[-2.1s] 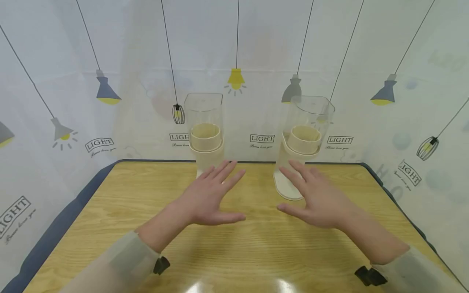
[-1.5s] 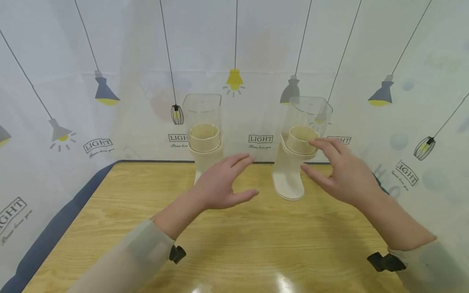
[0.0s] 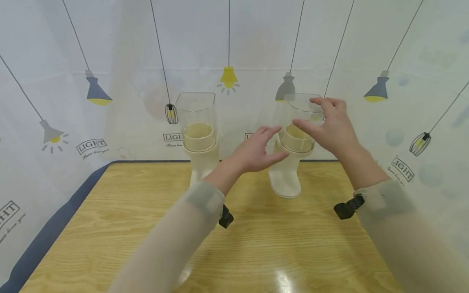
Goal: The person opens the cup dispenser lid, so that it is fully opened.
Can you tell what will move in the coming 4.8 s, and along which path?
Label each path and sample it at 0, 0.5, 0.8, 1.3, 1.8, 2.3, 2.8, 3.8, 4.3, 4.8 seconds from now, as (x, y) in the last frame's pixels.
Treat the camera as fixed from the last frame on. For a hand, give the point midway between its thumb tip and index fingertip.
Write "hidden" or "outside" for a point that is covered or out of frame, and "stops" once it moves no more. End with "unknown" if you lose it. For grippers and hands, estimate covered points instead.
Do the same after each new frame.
cream cup dispenser stand: (289, 161) (289, 162) (288, 162) (288, 163) (286, 164) (285, 167) (286, 168) (284, 169) stops

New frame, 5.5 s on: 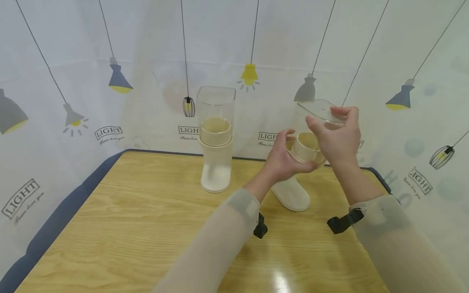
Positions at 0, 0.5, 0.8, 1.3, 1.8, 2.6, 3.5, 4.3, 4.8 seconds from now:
clear plastic dispenser lid: (315, 130) (315, 130) (317, 129) (323, 127) (332, 122) (356, 119) (382, 143) (379, 182) (373, 185)
right hand: (315, 115) (314, 115) (315, 115) (325, 109) (340, 103) (364, 102) (397, 129) (378, 163) (373, 168)

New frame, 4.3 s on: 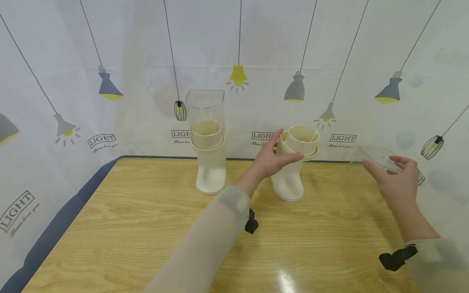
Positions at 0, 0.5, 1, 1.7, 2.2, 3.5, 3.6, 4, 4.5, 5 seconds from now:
right hand: (371, 157) (366, 162) (364, 163) (363, 162) (362, 162) (373, 159) (376, 158) (366, 153) (335, 159) (310, 163)

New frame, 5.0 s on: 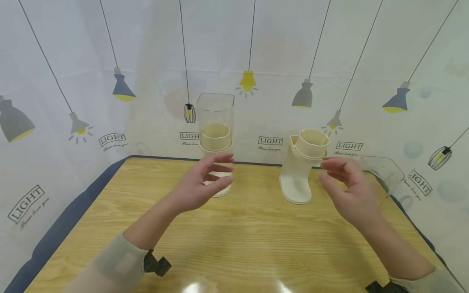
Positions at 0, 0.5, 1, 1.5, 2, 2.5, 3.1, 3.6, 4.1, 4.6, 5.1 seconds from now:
cream cup dispenser stand: (216, 160) (216, 160) (216, 160) (216, 160) (217, 160) (217, 161) (216, 164) (218, 166) stops
left hand: (234, 166) (209, 160) (200, 143) (203, 128) (213, 126) (214, 132) (215, 140) (218, 146) stops
right hand: (318, 169) (293, 162) (267, 142) (241, 118) (222, 114) (219, 118) (222, 121) (225, 122) (225, 124) (223, 120) (223, 118)

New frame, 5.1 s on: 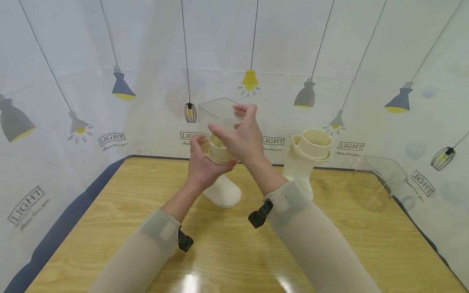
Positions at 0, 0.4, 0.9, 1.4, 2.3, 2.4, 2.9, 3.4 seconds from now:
clear plastic dispenser lid: (221, 127) (221, 126) (221, 125) (224, 123) (249, 116) (252, 117) (274, 124) (307, 137)
right hand: (224, 118) (225, 116) (223, 117) (226, 114) (257, 109) (261, 110) (283, 116) (314, 128)

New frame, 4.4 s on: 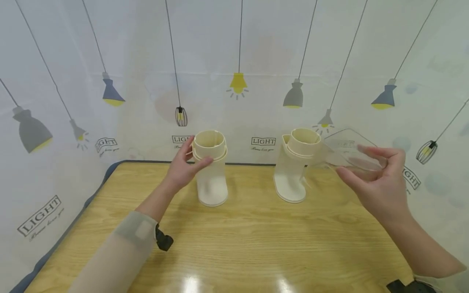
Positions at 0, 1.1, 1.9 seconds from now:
clear plastic dispenser lid: (341, 160) (377, 204) (389, 211)
right hand: (349, 160) (378, 192) (398, 197)

